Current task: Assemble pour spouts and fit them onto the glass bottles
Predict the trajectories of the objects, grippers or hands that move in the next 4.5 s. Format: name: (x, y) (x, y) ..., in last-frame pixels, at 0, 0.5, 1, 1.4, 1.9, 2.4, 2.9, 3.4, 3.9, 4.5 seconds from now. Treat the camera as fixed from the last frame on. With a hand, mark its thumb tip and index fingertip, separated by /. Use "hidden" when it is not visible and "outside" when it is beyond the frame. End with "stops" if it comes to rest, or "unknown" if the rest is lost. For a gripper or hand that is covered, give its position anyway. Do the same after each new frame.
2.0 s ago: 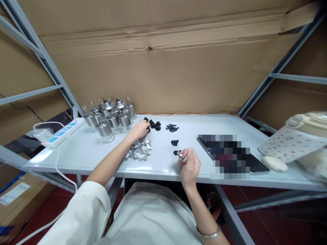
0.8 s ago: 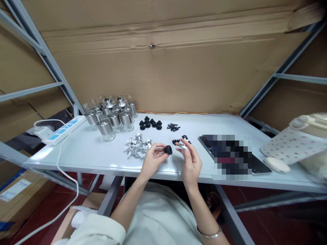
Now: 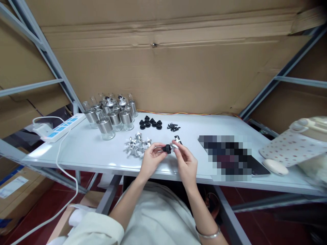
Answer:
silver pour spout with black cap: (175, 145) (173, 146) (174, 147) (173, 150) (173, 150) (171, 151) (170, 149) (171, 146) hidden hidden
right hand: (175, 149)/(173, 143) (175, 150)/(174, 145) (176, 149)/(183, 150) (175, 153)/(176, 149) (175, 150)/(176, 146) (174, 150)/(175, 148) (174, 150)/(172, 147) (169, 152)/(171, 147) (171, 153)/(171, 148) (169, 156)/(169, 151)

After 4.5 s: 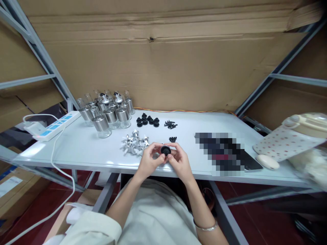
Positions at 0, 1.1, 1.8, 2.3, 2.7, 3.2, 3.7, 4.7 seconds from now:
silver pour spout with black cap: hidden (165, 144) (166, 145) (166, 146) (168, 149) (172, 148) (175, 147) (193, 128)
black rubber stopper: (166, 150) (165, 149) (166, 150) (166, 152) (168, 152) (171, 152) (174, 153) (190, 134)
glass bottle with steel sleeve: (101, 125) (101, 125) (101, 125) (101, 125) (101, 125) (101, 124) (113, 123) (165, 144)
left hand: (166, 154)/(165, 149) (165, 152)/(165, 146) (164, 151)/(164, 146) (165, 151)/(164, 144) (155, 150)/(163, 144) (100, 116)/(97, 113) (100, 116)/(102, 111) (170, 144)/(168, 135)
right hand: (166, 153)/(166, 148) (167, 152)/(166, 144) (169, 150)/(166, 143) (168, 150)/(168, 147) (168, 150)/(170, 153) (172, 148)/(175, 149) (179, 146)/(178, 138) (202, 131)/(191, 130)

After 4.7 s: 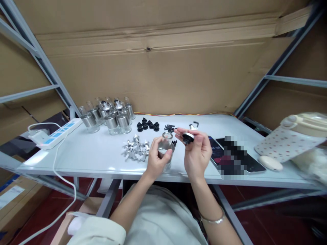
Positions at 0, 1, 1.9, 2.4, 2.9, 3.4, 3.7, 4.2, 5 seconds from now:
silver pour spout with black cap: (190, 133) (171, 125) (171, 126) (172, 130) (171, 132) (170, 135) stops
black rubber stopper: (188, 139) (171, 135) (171, 136) (171, 137) hidden hidden hidden hidden hidden
left hand: (169, 149)/(167, 140) (175, 164)/(169, 147) (176, 164)/(169, 147) (176, 165)/(169, 148) (176, 165)/(169, 146) (175, 165)/(169, 147) (178, 165)/(168, 148) (177, 164)/(166, 151) (177, 164)/(166, 149)
right hand: (200, 136)/(188, 134) (178, 130)/(168, 132) (164, 138)/(165, 129) (164, 140)/(165, 129) (164, 140)/(164, 131) (163, 140)/(163, 136) (165, 141)/(164, 139) (165, 142)/(163, 137) (165, 139)/(163, 138)

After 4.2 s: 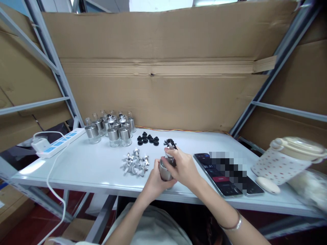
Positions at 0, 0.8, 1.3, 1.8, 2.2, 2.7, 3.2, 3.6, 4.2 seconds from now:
silver pour spout with black cap: (170, 150) (170, 152) (173, 151) (175, 150) (107, 116) (99, 120) stops
glass bottle with steel sleeve: (166, 169) (166, 169) (168, 168) (166, 168) (113, 133) (101, 135) stops
left hand: (176, 180)/(166, 167) (177, 180)/(166, 164) (175, 177)/(167, 153) (175, 174)/(170, 158) (122, 134)/(109, 127) (107, 134)/(98, 129) (108, 131)/(99, 128) (105, 132)/(102, 127) (145, 156)/(146, 158)
right hand: (165, 157)/(164, 152) (165, 154)/(163, 153) (172, 159)/(168, 151) (167, 150)/(169, 138) (182, 169)/(201, 163) (184, 169)/(191, 161) (178, 167)/(177, 163) (169, 167)/(168, 166) (167, 167)/(166, 168)

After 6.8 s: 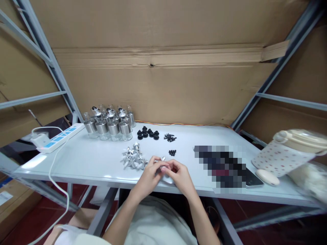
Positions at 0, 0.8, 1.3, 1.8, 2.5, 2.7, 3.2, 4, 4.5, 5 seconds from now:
small black spout cap: (174, 154) (174, 155) (174, 158) (171, 158) (168, 156) (167, 156) (168, 157) (168, 156) (167, 156) (163, 153)
left hand: (164, 170)/(170, 167) (162, 173)/(168, 166) (162, 174)/(169, 165) (163, 173)/(170, 167) (163, 173)/(163, 156) (162, 173)/(163, 157) (163, 174)/(163, 158) (163, 173)/(164, 156) (163, 173)/(164, 156) (162, 169)/(158, 159)
right hand: (161, 168)/(163, 169) (176, 158)/(173, 154) (177, 160)/(174, 159) (174, 158)/(171, 159) (169, 157)/(172, 153) (168, 158)/(171, 152) (169, 159)/(172, 149) (174, 159)/(173, 152) (175, 159)/(172, 152) (163, 163)/(163, 162)

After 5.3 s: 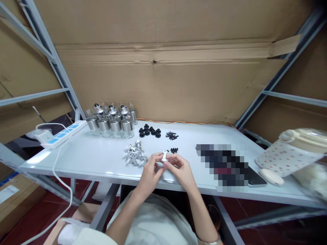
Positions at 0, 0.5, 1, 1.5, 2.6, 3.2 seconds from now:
silver pour spout: (165, 157) (168, 155) (169, 155) (175, 154) (170, 158) (168, 160)
black rubber stopper: (142, 134) (142, 134) (143, 135) (164, 159) stops
left hand: (165, 166)/(165, 158) (143, 135)/(144, 134) (146, 133)/(145, 133) (162, 163)/(162, 157) (163, 164)/(161, 158) (162, 163)/(160, 161)
right hand: (164, 162)/(166, 160) (168, 159)/(171, 158) (169, 159)/(175, 147) (173, 157)/(182, 153) (168, 161)/(175, 155) (165, 164)/(172, 159)

